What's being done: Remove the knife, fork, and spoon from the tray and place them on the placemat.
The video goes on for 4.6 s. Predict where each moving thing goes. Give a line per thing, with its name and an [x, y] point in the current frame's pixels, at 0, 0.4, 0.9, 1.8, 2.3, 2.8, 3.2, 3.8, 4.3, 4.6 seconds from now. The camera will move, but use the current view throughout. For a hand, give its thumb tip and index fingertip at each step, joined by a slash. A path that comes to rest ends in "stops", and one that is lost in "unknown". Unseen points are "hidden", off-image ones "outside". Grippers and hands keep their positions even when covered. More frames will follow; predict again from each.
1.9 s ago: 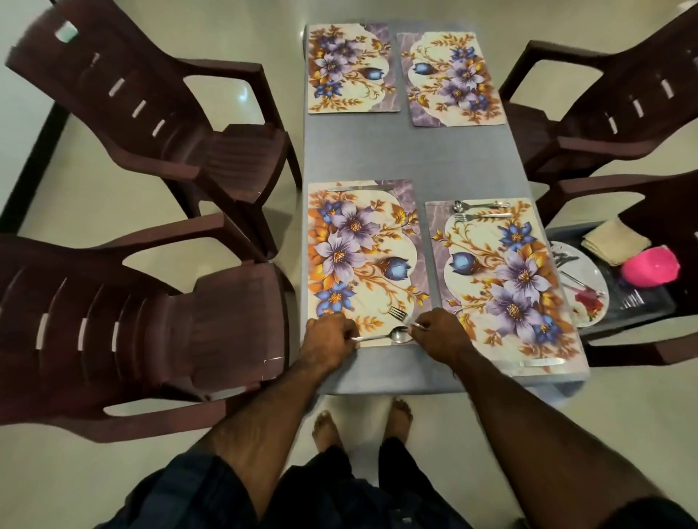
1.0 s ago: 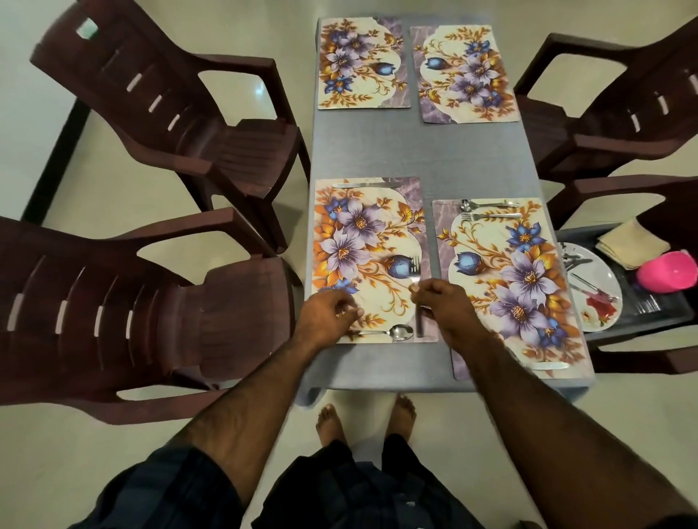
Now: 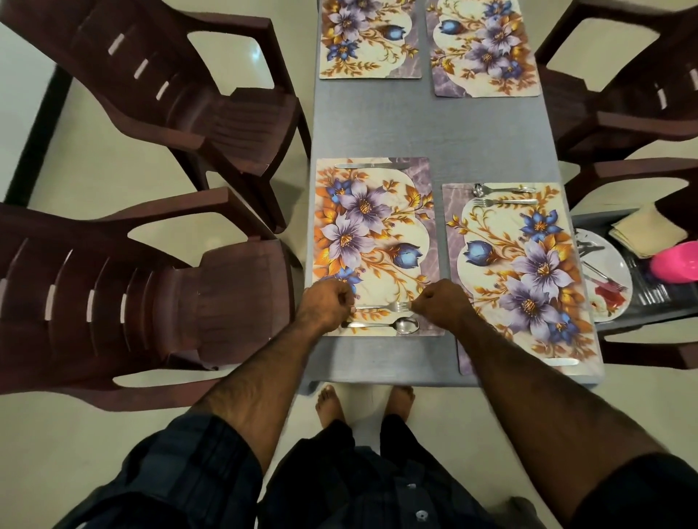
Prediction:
steel table knife: hidden hidden hidden [596, 280] [596, 280] [601, 286] [588, 288] [586, 289] [588, 288] [636, 280]
steel spoon: hidden hidden hidden [581, 259] [581, 259] [581, 259] [581, 259] [581, 259] [602, 252] [659, 259]
steel fork: hidden hidden hidden [601, 275] [601, 275] [601, 275] [595, 271] [595, 258] [606, 253] [670, 276]
left hand: [350, 304]/[350, 308] [353, 292]/[349, 294] [504, 348]/[498, 342] [668, 333]/[667, 334] [617, 291]/[611, 285] [593, 284]/[584, 279] [584, 303]/[576, 289] [583, 294]/[574, 287] [590, 300]/[581, 287] [640, 302]/[650, 292]
right hand: [411, 308]/[420, 310] [430, 290]/[444, 310] [576, 380]/[585, 395] outside [669, 300]/[686, 306] [634, 284]/[629, 285] [613, 278]/[605, 270] [607, 266]/[597, 257] [612, 255]/[610, 253] [661, 266]/[657, 267]

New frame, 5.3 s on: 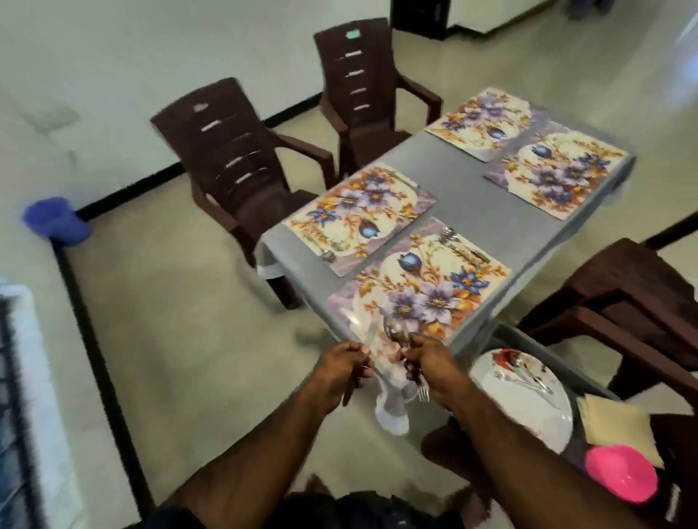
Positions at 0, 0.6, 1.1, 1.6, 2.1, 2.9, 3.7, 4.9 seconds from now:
steel table knife: [363, 354] [201, 356] [153, 253] [98, 198] [91, 135] [170, 54] [295, 17] outside
steel spoon: [401, 344] [235, 323] [173, 232] [115, 166] [111, 123] [170, 49] [296, 10] outside
steel fork: [418, 369] [255, 337] [191, 236] [127, 178] [123, 131] [184, 64] [311, 22] outside
left hand: [366, 358]/[370, 359] [194, 347]/[197, 343] [143, 240]/[145, 243] [83, 189]/[87, 185] [81, 123]/[81, 120] [164, 38]/[164, 39] [290, 2]/[287, 0] outside
right hand: [408, 360]/[393, 343] [230, 327]/[229, 330] [178, 233]/[170, 239] [100, 167]/[110, 171] [108, 123]/[105, 127] [178, 52]/[175, 56] [306, 17]/[304, 19] outside

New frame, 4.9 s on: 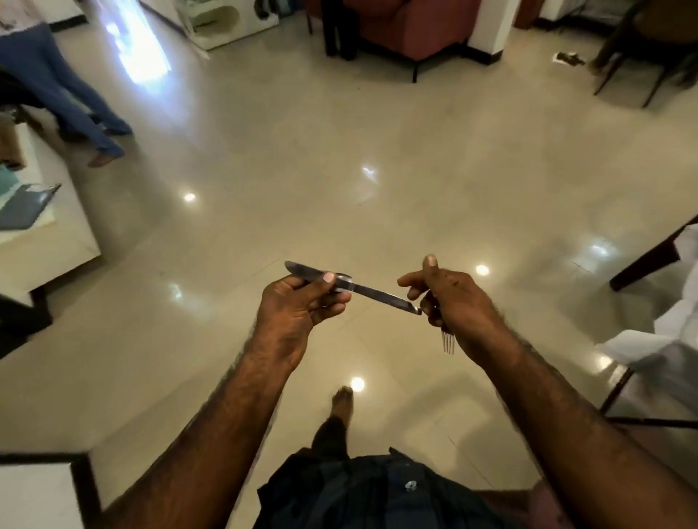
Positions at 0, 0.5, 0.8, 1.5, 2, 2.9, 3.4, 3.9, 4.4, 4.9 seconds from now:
steel table knife: [351, 287] [492, 202] [602, 184] outside outside outside stops
steel spoon: [373, 294] [495, 214] [590, 202] outside outside outside outside outside outside outside
steel fork: [443, 322] [533, 236] [645, 219] outside outside outside outside outside outside outside
left hand: [328, 279]/[336, 282] [488, 184]/[490, 198] [597, 156]/[588, 174] outside outside outside outside outside outside outside
right hand: [429, 257]/[403, 284] [507, 222]/[512, 224] [630, 200]/[631, 192] outside outside outside outside outside outside outside

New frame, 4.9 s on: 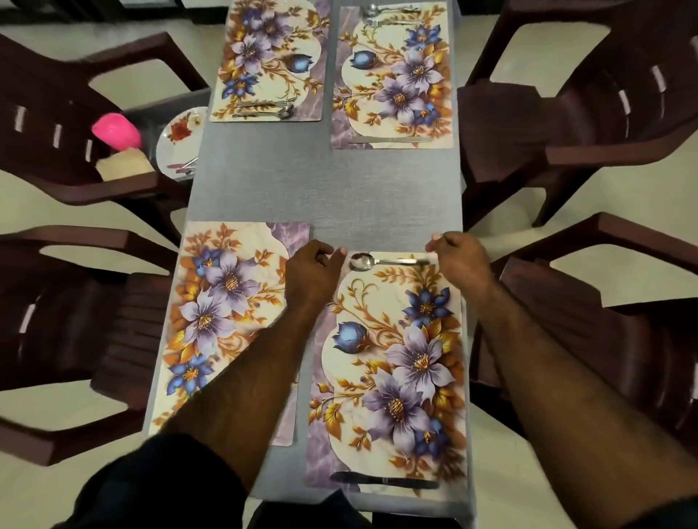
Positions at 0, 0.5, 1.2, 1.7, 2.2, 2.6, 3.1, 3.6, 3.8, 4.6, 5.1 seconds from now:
steel fork: [421, 260] [405, 257] [394, 279] [386, 277] stops
left hand: [340, 249]/[333, 258] [368, 280]/[366, 272] [360, 279]/[354, 274] [317, 298]/[311, 306] [156, 509]/[148, 518] outside outside outside outside outside outside
right hand: [436, 232]/[429, 249] [445, 217]/[417, 224] [425, 280]/[439, 287] [423, 297]/[434, 317] [229, 476]/[241, 475] outside outside outside outside outside outside

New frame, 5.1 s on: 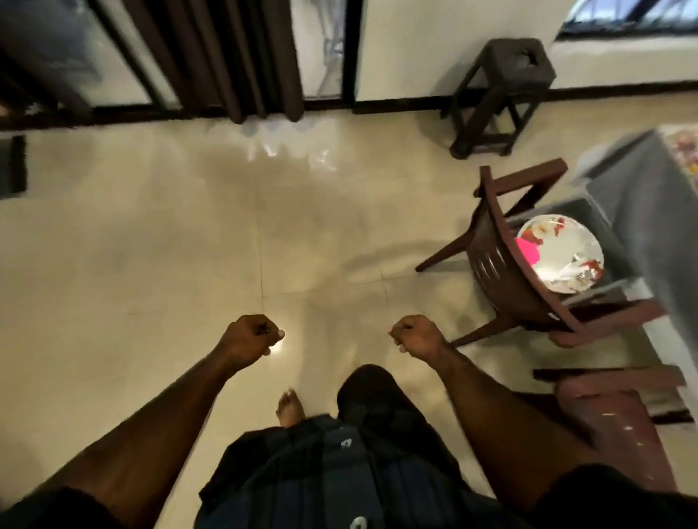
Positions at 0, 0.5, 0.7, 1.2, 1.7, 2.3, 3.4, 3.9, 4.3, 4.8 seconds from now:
steel table knife: hidden [571, 267] [571, 267] [571, 267] [571, 267] [571, 267] [571, 267] [560, 255] [561, 254] [616, 202]
steel spoon and fork pair: [578, 277] [578, 277] [578, 277] [578, 277] [578, 277] [578, 277] [558, 267] [547, 266] [538, 263] [585, 231]
left hand: [282, 334]/[277, 340] [344, 160]/[338, 165] [356, 123]/[352, 127] [451, 38]/[445, 38] [561, 75]/[558, 74] [620, 167]/[624, 162] [573, 247]/[573, 243] [549, 252]/[555, 255] [556, 249]/[557, 249] [600, 194]/[601, 198]
right hand: [389, 333]/[395, 342] [408, 204]/[415, 212] [429, 119]/[432, 128] [498, 115]/[497, 119] [578, 129]/[579, 127] [571, 195]/[572, 185] [551, 253]/[547, 262] [540, 256]/[543, 252] [530, 251]/[537, 255] [569, 221]/[578, 222]

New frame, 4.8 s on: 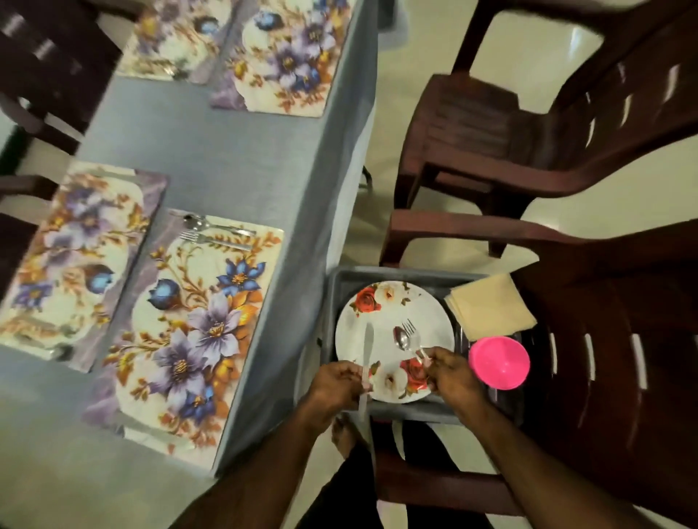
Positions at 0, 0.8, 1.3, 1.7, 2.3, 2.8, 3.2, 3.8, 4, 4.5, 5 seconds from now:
steel table knife: [365, 369] outside outside outside outside outside outside outside outside outside outside
steel spoon and fork pair: [417, 349] outside outside outside outside outside outside outside outside outside outside
left hand: [362, 393]/[366, 386] outside outside outside outside outside outside outside outside outside outside
right hand: [429, 375]/[420, 366] outside outside outside outside outside outside outside outside outside outside

